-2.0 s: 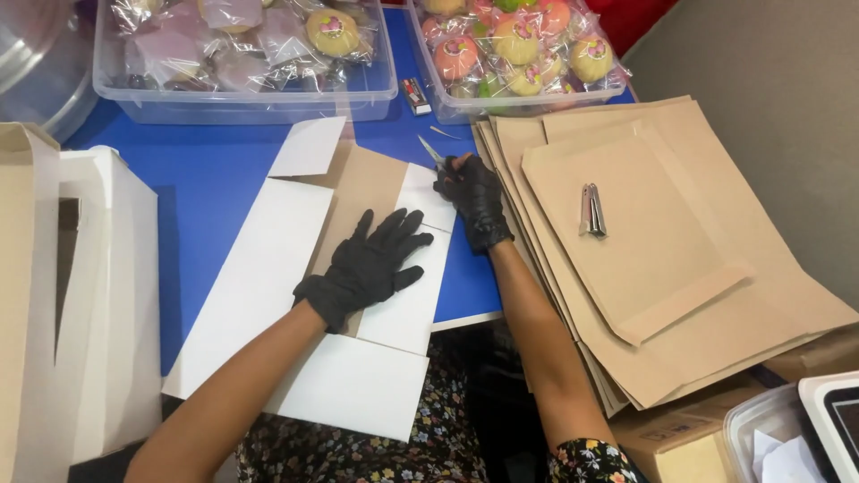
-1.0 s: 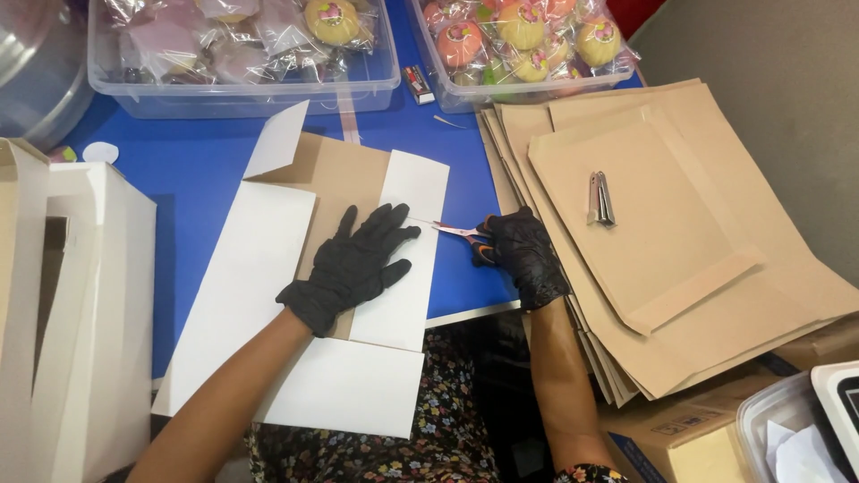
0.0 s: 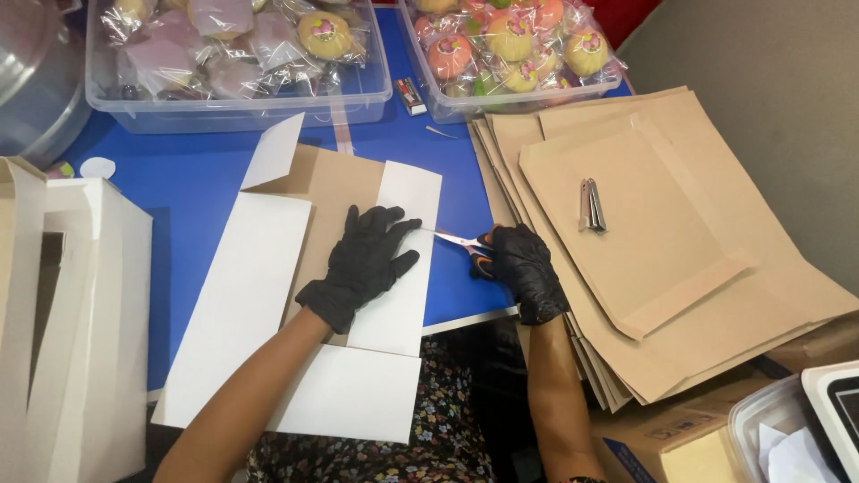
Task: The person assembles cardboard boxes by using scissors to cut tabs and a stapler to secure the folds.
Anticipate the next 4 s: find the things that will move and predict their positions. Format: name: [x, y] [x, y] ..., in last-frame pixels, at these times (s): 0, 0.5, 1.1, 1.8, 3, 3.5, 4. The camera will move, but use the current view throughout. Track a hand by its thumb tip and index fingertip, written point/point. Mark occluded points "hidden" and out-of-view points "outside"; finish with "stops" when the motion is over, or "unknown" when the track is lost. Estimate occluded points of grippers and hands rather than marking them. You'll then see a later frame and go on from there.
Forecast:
orange and black scissors: [467, 244] [468, 243] [468, 245] [468, 244] [462, 248] [440, 238] [452, 194]
left hand: [416, 255]/[417, 226] [418, 254]/[418, 226] [416, 255]/[420, 226] [419, 253]/[416, 221] [423, 255]/[415, 223] [410, 242]/[412, 220] [411, 238]/[411, 223]
right hand: [473, 262]/[488, 242] [472, 259]/[482, 238] [468, 264]/[478, 249] [476, 266]/[482, 240] [465, 263]/[472, 233] [431, 260]/[452, 262] [461, 208]/[465, 190]

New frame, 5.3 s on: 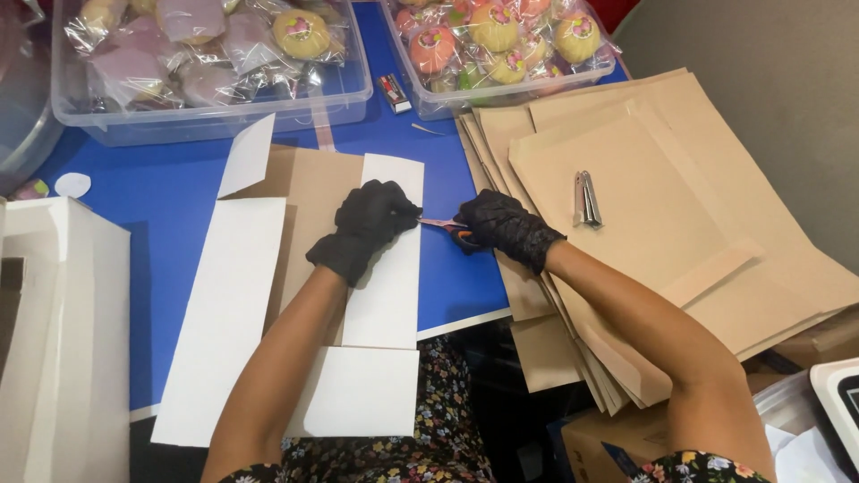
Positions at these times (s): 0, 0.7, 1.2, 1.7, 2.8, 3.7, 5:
orange and black scissors: [452, 227] [451, 229] [448, 229] [439, 227] [441, 222] [429, 226] [433, 219]
left hand: [418, 218]/[412, 208] [405, 217]/[408, 201] [402, 217]/[406, 207] [403, 214]/[403, 207] [400, 201]/[400, 200] stops

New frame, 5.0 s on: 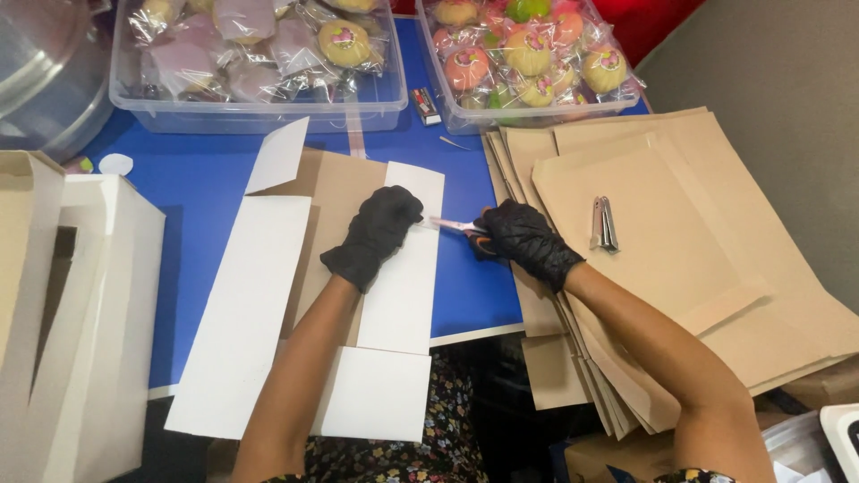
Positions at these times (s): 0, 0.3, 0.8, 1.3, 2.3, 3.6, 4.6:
white and brown cardboard box: [322, 279] [327, 267] [329, 260] [348, 274] [389, 275] [380, 278] [360, 259]
orange and black scissors: [466, 228] [479, 180] [460, 169] stops
left hand: [422, 207]/[421, 208] [415, 185]/[419, 181] [309, 195]/[265, 142] [339, 228]/[289, 147] [248, 168]/[252, 144] [240, 196]/[261, 173] [234, 184]/[210, 140]
right hand: [472, 239]/[483, 221] [478, 191]/[493, 185] [402, 176]/[420, 145] [370, 199]/[397, 135] [496, 175]/[484, 140] [265, 174]/[253, 149] [453, 184]/[462, 135]

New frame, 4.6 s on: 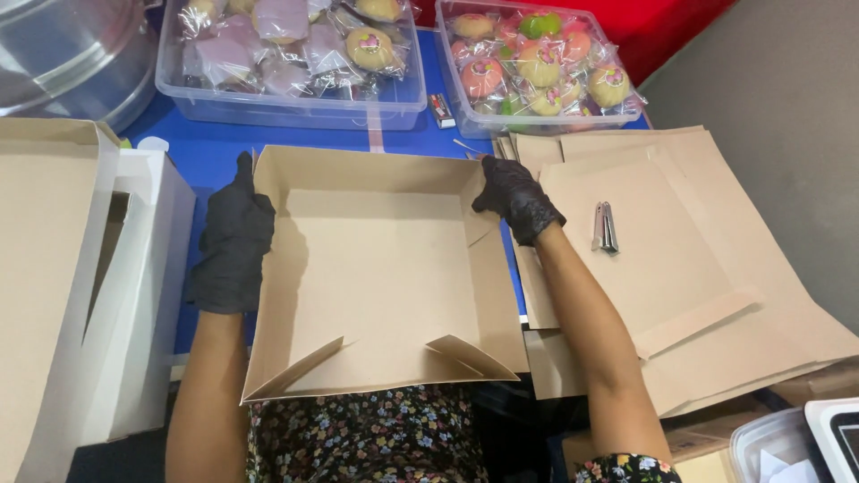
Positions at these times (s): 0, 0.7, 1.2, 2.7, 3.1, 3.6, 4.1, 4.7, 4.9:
white and brown cardboard box: [380, 272] [390, 254] [397, 228] [396, 239] [402, 237] [407, 233] [411, 175] [400, 184] [404, 186]
left hand: [266, 195]/[245, 153] [284, 172]/[267, 130] [303, 172]/[287, 123] [366, 336]/[374, 313] [348, 341]/[357, 330] [338, 356]/[359, 345] [361, 301]/[372, 285] [339, 307]/[351, 295] [341, 310]/[349, 300]
right hand: [471, 203]/[481, 156] [471, 170]/[479, 114] [477, 151]/[491, 106] [451, 324]/[458, 313] [468, 337]/[474, 327] [516, 254]/[518, 225] [506, 206]/[527, 173] [458, 298]/[454, 285] [468, 300]/[468, 276]

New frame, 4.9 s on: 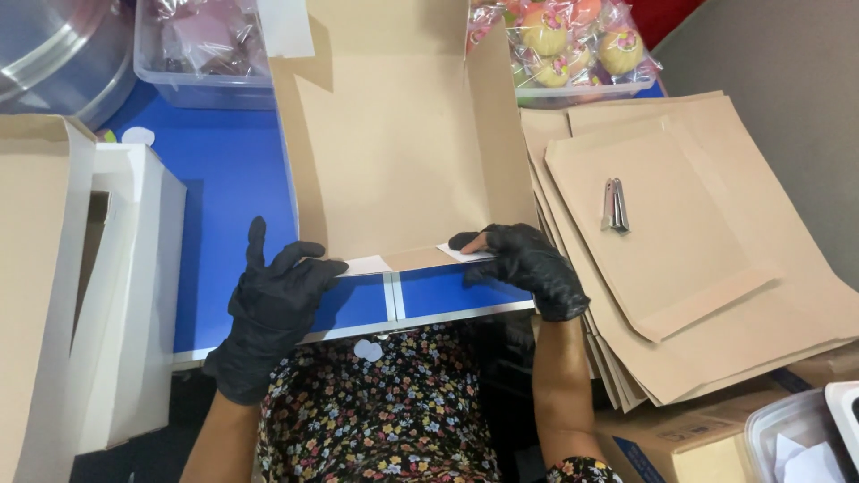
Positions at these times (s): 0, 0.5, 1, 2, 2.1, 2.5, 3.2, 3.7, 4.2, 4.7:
metal stapler with red top: [615, 205] [606, 203] [501, 267] [428, 269] [428, 268] [427, 285] [381, 297] [385, 299] [380, 304] [379, 304]
left hand: [336, 274]/[343, 263] [339, 269]/[345, 261] [342, 279]/[349, 269] [347, 283]/[352, 273] [348, 283]/[352, 274] [352, 289]/[356, 278] [350, 286]/[357, 280] [342, 299]/[341, 285] [334, 297]/[346, 286] [366, 293]/[357, 268]
right hand: [465, 259]/[465, 234] [579, 209]/[609, 217] [462, 273]/[487, 230] [419, 301]/[428, 252] [413, 299]/[426, 249] [415, 300]/[422, 257] [371, 289]/[374, 280] [371, 282]/[377, 269] [366, 287]/[371, 277] [370, 287]/[375, 271]

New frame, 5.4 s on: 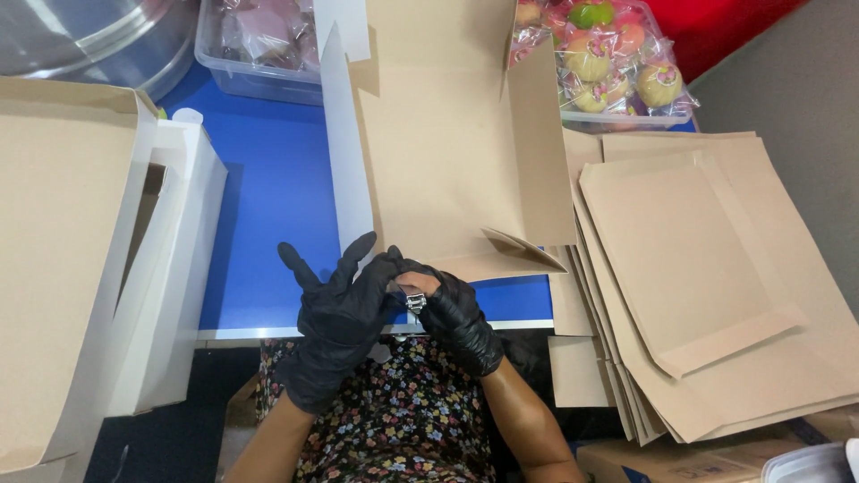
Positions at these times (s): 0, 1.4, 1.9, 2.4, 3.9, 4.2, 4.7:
white and brown cardboard box: [439, 148] [440, 147] [427, 147] [419, 145] [413, 161] stops
metal stapler with red top: [412, 298] [433, 313] [576, 260] [538, 258] [590, 269] [566, 263] [568, 242]
left hand: [402, 272]/[407, 252] [368, 274]/[378, 267] [331, 289]/[345, 271] [348, 301]/[379, 243] [455, 304]/[451, 274] [482, 305]/[455, 282] [497, 324]/[484, 287]
right hand: [393, 289]/[402, 271] [432, 312]/[422, 272] [536, 252]/[584, 246] [502, 254]/[540, 239] [582, 264]/[598, 258] [556, 259]/[571, 248] [548, 240]/[555, 231]

